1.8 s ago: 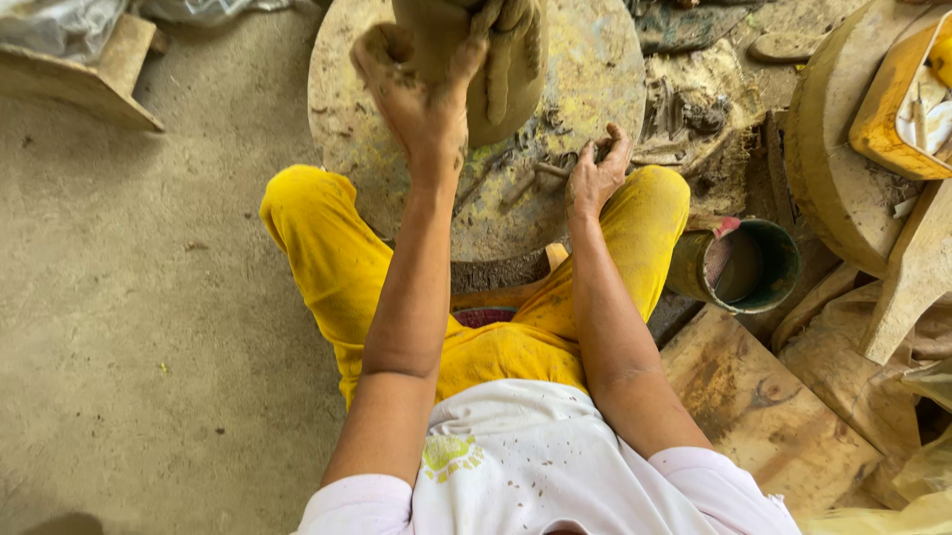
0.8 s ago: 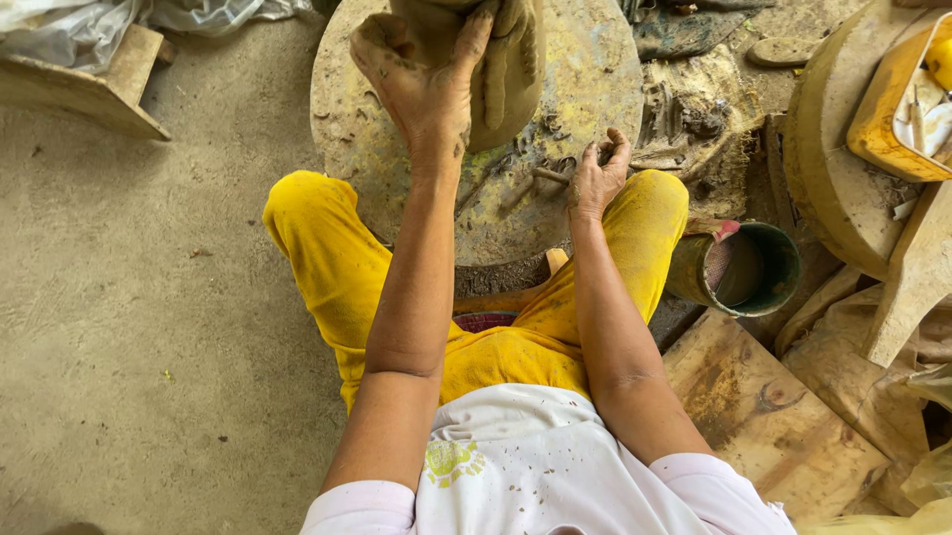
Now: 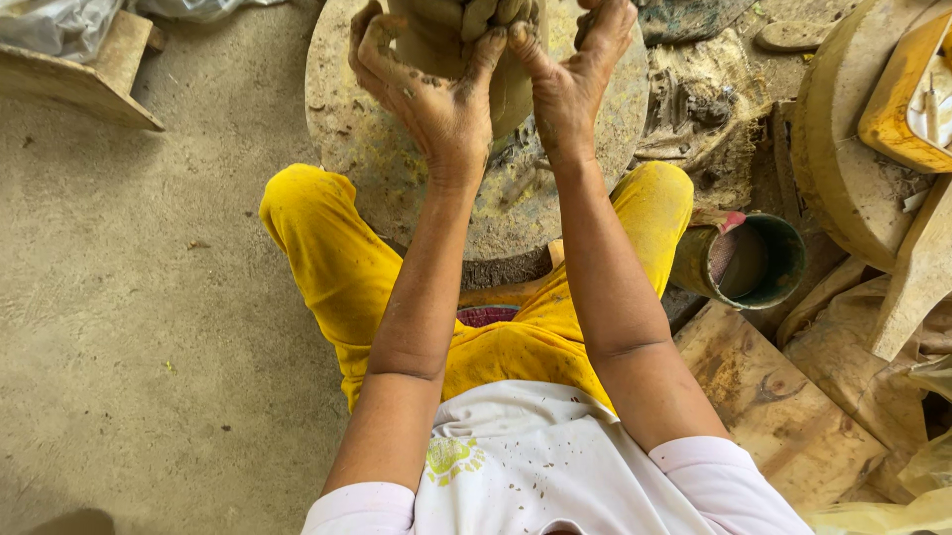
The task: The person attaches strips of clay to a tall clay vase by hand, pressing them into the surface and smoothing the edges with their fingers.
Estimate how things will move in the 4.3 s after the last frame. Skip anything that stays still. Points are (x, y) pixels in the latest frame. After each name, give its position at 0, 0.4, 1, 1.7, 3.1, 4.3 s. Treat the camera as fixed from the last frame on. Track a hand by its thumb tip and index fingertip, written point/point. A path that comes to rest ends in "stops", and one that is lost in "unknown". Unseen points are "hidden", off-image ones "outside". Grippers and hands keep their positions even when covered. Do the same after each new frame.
round pottery wheel: (476, 101) (476, 101) (476, 101) (476, 101) (473, 91) (520, 108)
left hand: (505, 37)/(394, 15) (490, 45)/(385, 16) (418, 54)/(354, 40) (469, 32)/(358, 0) (487, 257)/(470, 201) (459, 246)/(456, 224)
right hand: (504, 37)/outside (534, 22)/outside (537, 5)/outside (510, 16)/outside (471, 57)/outside (694, 233)/(698, 222)

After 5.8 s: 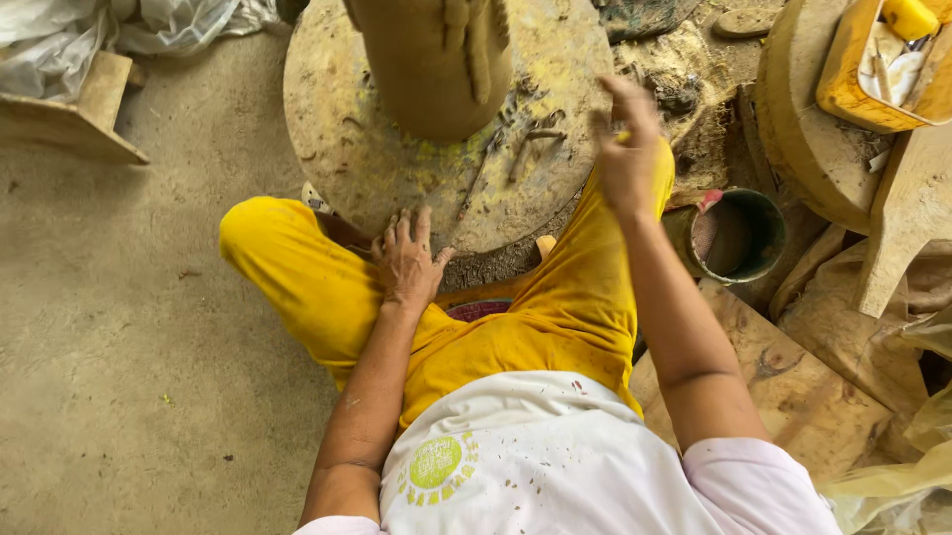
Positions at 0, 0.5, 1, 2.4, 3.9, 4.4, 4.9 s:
left hand: (451, 255)/(424, 207) (435, 251)/(417, 198) (458, 252)/(431, 197) (446, 248)/(400, 197) (452, 242)/(402, 189) (444, 247)/(394, 195) (450, 246)/(406, 194)
right hand: (600, 129)/(604, 101) (480, 117)/(508, 65) (463, 77)/(532, 16) (488, 15)/outside (484, 34)/outside (493, 25)/outside (472, 46)/outside

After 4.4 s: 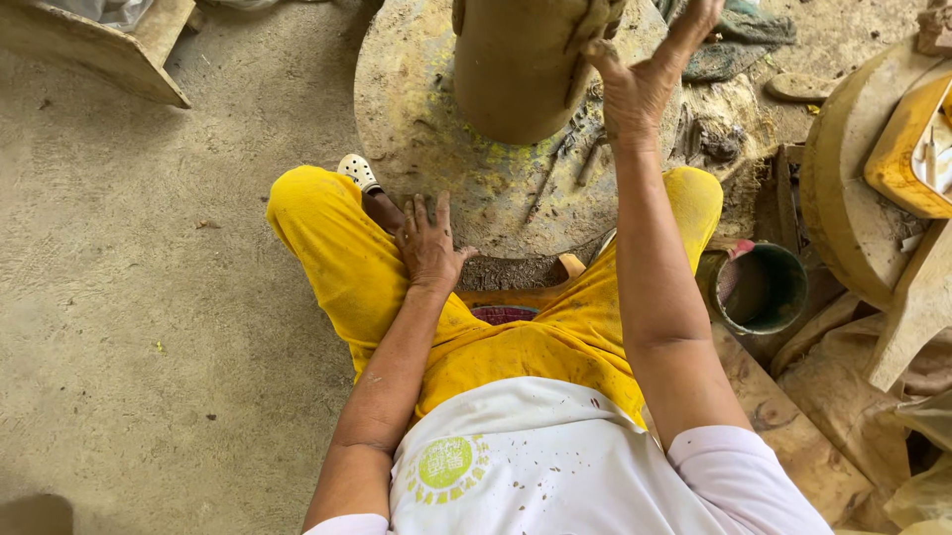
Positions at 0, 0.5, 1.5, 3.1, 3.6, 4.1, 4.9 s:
left hand: (477, 253)/(442, 192) (485, 254)/(455, 193) (461, 248)/(440, 185) (439, 229)/(411, 159) (439, 226)/(411, 153) (430, 225)/(406, 152) (427, 218)/(398, 160)
right hand: (588, 52)/outside (565, 67)/outside (583, 56)/(675, 14) unknown

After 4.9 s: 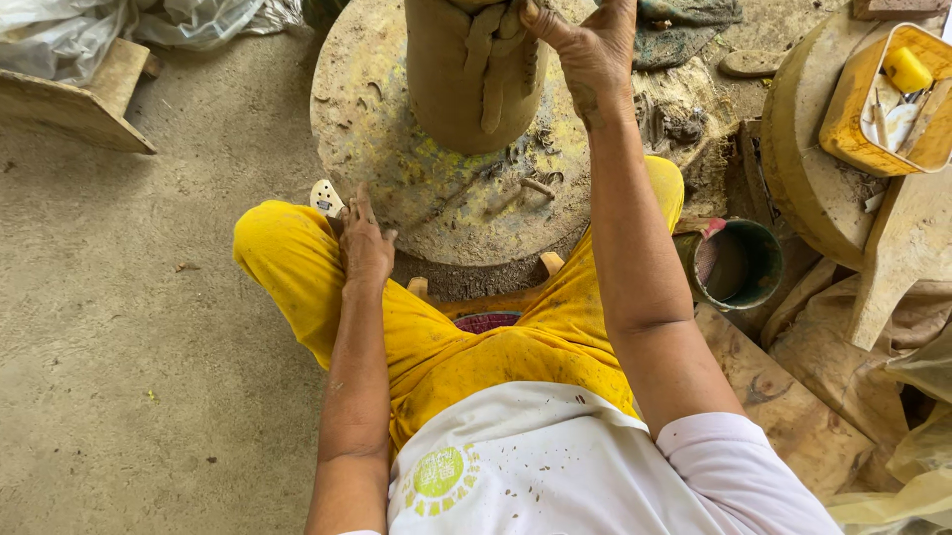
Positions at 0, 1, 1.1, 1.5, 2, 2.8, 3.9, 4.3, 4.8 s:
round pottery wheel: (473, 113) (471, 109) (471, 110) (475, 108) (431, 108) (481, 124) (451, 127) stops
tall clay vase: (474, 70) (475, 67) (475, 68) (480, 66) (454, 95) stops
left hand: (396, 235)/(359, 182) (434, 253)/(392, 191) (434, 257)/(392, 192) (441, 263)/(400, 195) (421, 268)/(363, 206) (426, 280)/(396, 208) (428, 280)/(388, 214) (441, 276)/(401, 211) (444, 277)/(404, 215)
right hand: (533, 25)/outside (529, 24)/outside (529, 24)/outside (536, 20)/outside (585, 12)/outside (723, 293)/(726, 291) (783, 167)/(775, 165) (535, 141)/(510, 132) (480, 142)/(440, 110)

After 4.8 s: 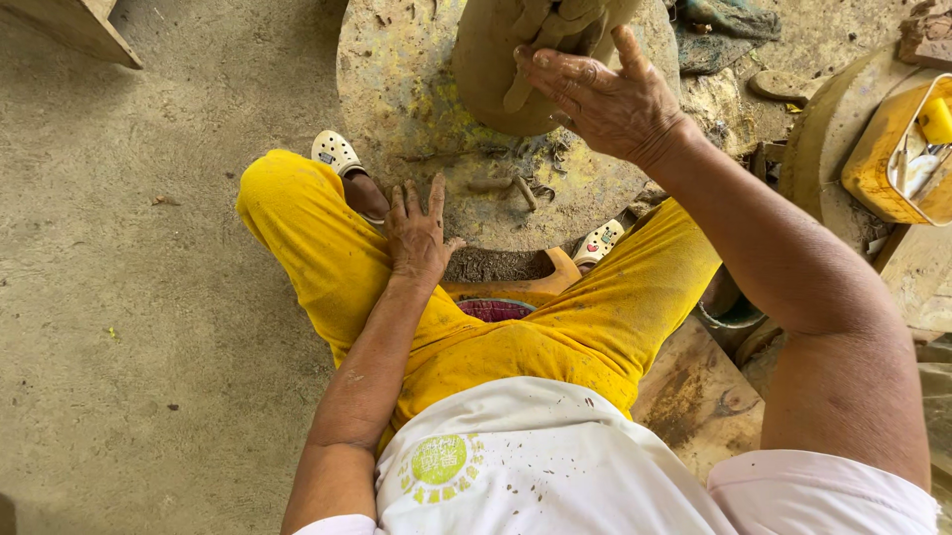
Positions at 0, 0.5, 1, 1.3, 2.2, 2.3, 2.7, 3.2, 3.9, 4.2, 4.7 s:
tall clay vase: (528, 53) (528, 53) (528, 53) (528, 53) (528, 53) (528, 53) (528, 53) (528, 53) (529, 74) (523, 74) (519, 73)
left hand: (465, 245)/(437, 173) (467, 246)/(443, 176) (468, 243)/(446, 176) (469, 245)/(450, 178) (470, 241)/(451, 177) (470, 240)/(450, 177) (470, 241)/(449, 178) (482, 242)/(452, 180) (444, 207)/(419, 171) (410, 132)/(355, 118) (419, 141)/(373, 127)
right hand: (549, 107)/(520, 64) (531, 115)/(593, 56) (557, 59)/outside (563, 52)/outside (536, 91)/(660, 34) (530, 94)/(657, 40) (513, 103)/(646, 48) (521, 112)/(639, 73) (485, 160)/(553, 115) (482, 149)/(562, 111) (475, 146)/(570, 105)

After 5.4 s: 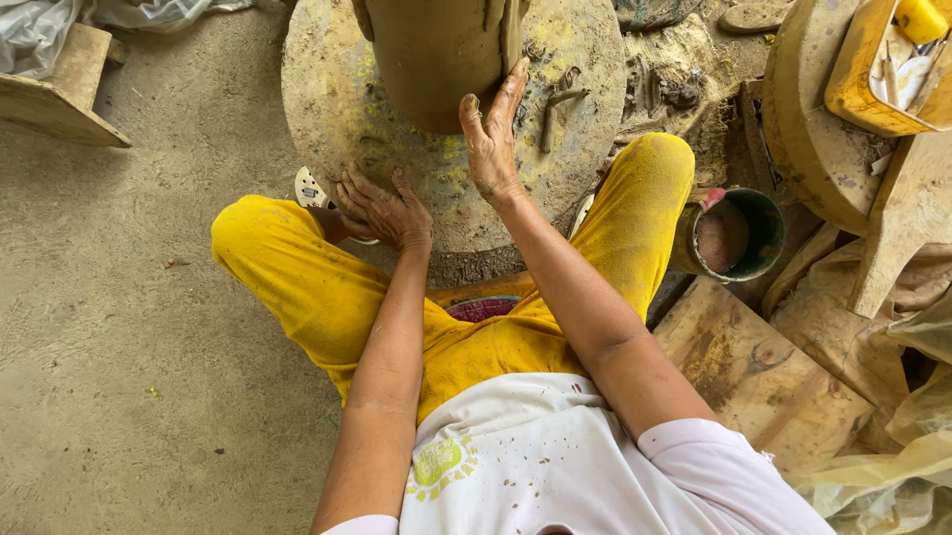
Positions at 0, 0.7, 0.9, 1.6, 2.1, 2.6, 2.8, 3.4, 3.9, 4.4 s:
right hand: (466, 102)/(523, 59) (485, 66)/(528, 5) (492, 47)/outside (526, 4)/outside (529, 16)/(536, 15) (525, 40)/(529, 28) (527, 12)/(535, 1) (512, 59)/(522, 44) (500, 80)/(515, 64) (491, 64)/(534, 9)

